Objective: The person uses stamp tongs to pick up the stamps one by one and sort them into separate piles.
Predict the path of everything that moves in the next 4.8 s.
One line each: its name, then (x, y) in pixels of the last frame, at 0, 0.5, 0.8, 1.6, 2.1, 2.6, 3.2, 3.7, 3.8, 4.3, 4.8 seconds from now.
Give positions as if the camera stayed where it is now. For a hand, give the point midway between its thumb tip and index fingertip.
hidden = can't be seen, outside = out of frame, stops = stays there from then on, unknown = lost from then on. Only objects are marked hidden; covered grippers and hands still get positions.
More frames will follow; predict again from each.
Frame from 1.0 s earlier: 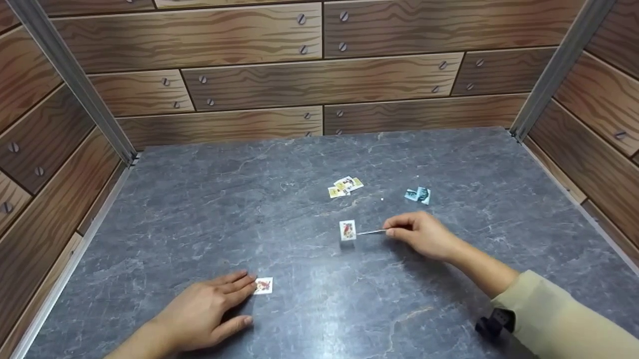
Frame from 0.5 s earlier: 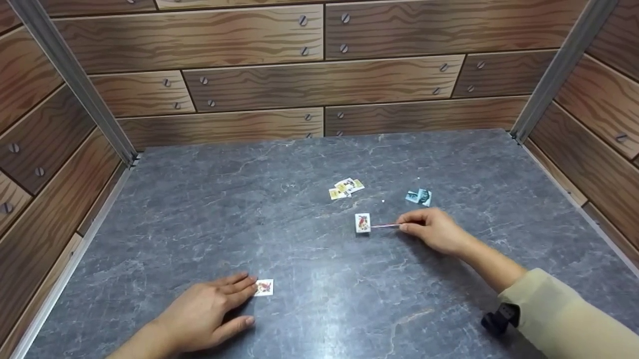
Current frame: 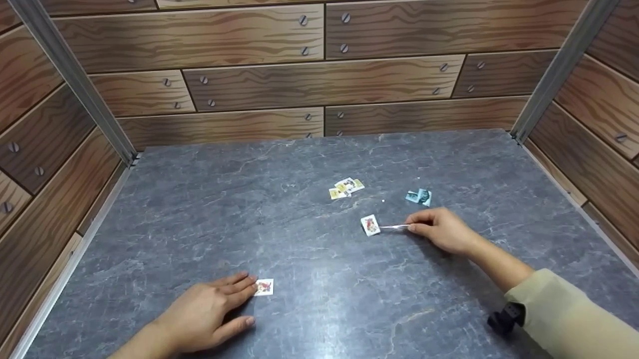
metal stamp tongs: (396, 227) (396, 229) (396, 229) (396, 229) (397, 223) (388, 228) (338, 255) (305, 269) (300, 273) (294, 276) (292, 277)
right hand: (414, 232) (412, 232) (412, 233) (412, 231) (415, 228) (404, 233) (357, 257) (326, 272) (322, 274) (315, 275) (314, 276)

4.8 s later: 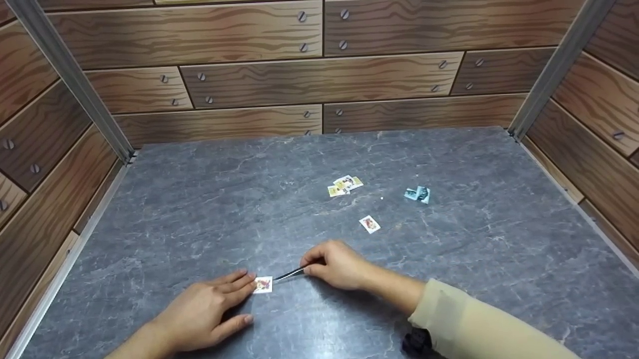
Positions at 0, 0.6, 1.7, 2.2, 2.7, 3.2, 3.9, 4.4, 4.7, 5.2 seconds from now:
metal stamp tongs: (291, 274) (290, 274) (291, 274) (300, 270) (330, 253) (367, 233) (393, 228) stops
white stamp with red picture: (263, 285) (263, 285) (263, 284) (271, 278) (299, 258) (337, 233) (362, 227) (364, 229) stops
right hand: (313, 273) (311, 273) (313, 272) (322, 269) (350, 254) (387, 236) (408, 231) stops

